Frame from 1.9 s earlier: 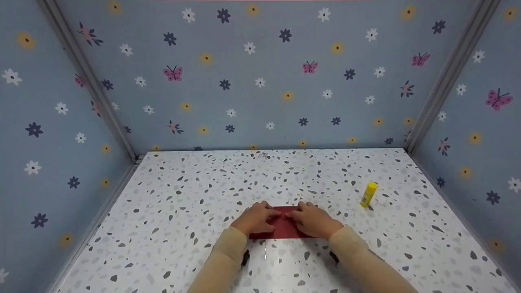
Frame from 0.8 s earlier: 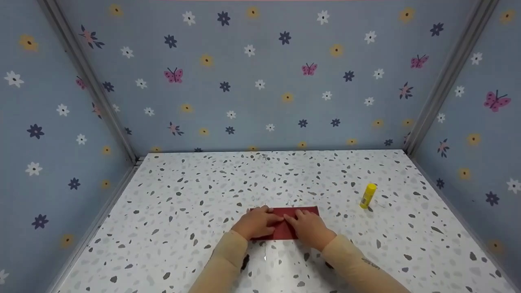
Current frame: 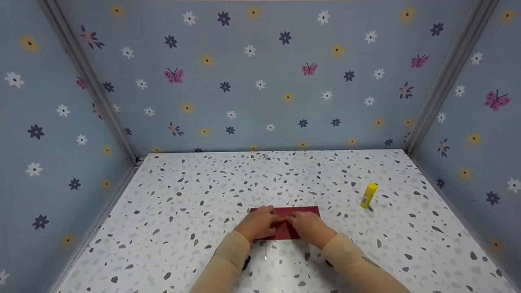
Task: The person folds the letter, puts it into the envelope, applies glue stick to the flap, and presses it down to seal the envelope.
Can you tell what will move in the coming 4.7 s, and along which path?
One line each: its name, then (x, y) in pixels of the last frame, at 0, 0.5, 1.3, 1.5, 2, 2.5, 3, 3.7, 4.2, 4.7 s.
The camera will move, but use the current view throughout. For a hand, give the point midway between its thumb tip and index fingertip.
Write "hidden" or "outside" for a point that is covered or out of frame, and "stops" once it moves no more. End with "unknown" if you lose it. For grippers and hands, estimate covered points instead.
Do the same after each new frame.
left hand: (274, 220) (274, 219) (273, 219) (269, 220) (269, 220) (264, 222) (264, 221) (265, 221) (273, 223) (273, 224)
right hand: (286, 218) (288, 218) (293, 218) (294, 218) (296, 218) (297, 218) (297, 218) (286, 219) (285, 221) (289, 220)

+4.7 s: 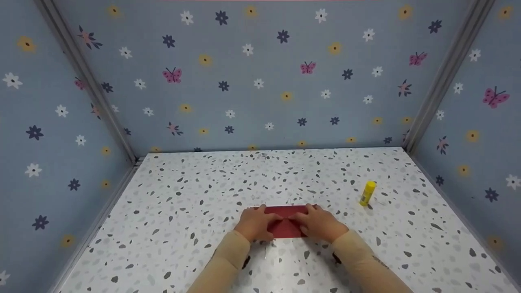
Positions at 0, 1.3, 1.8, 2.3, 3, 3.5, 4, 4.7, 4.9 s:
left hand: (272, 222) (272, 222) (273, 221) (271, 220) (262, 222) (261, 221) (269, 221) (263, 220) (263, 220)
right hand: (288, 218) (286, 218) (284, 215) (287, 214) (298, 212) (299, 214) (292, 217) (301, 216) (299, 218)

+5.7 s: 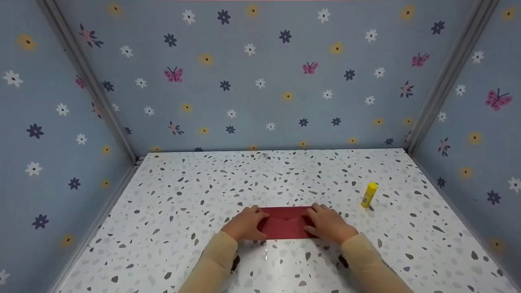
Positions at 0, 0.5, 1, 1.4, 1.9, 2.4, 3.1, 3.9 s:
red envelope: (285, 223) (285, 223) (285, 223) (285, 222) (286, 217) (285, 205) (283, 194) (284, 190)
left hand: (262, 222) (264, 225) (262, 235) (261, 238) (266, 234) (268, 222) (269, 211) (268, 208)
right hand: (298, 217) (298, 222) (298, 232) (297, 234) (296, 231) (293, 220) (288, 212) (288, 207)

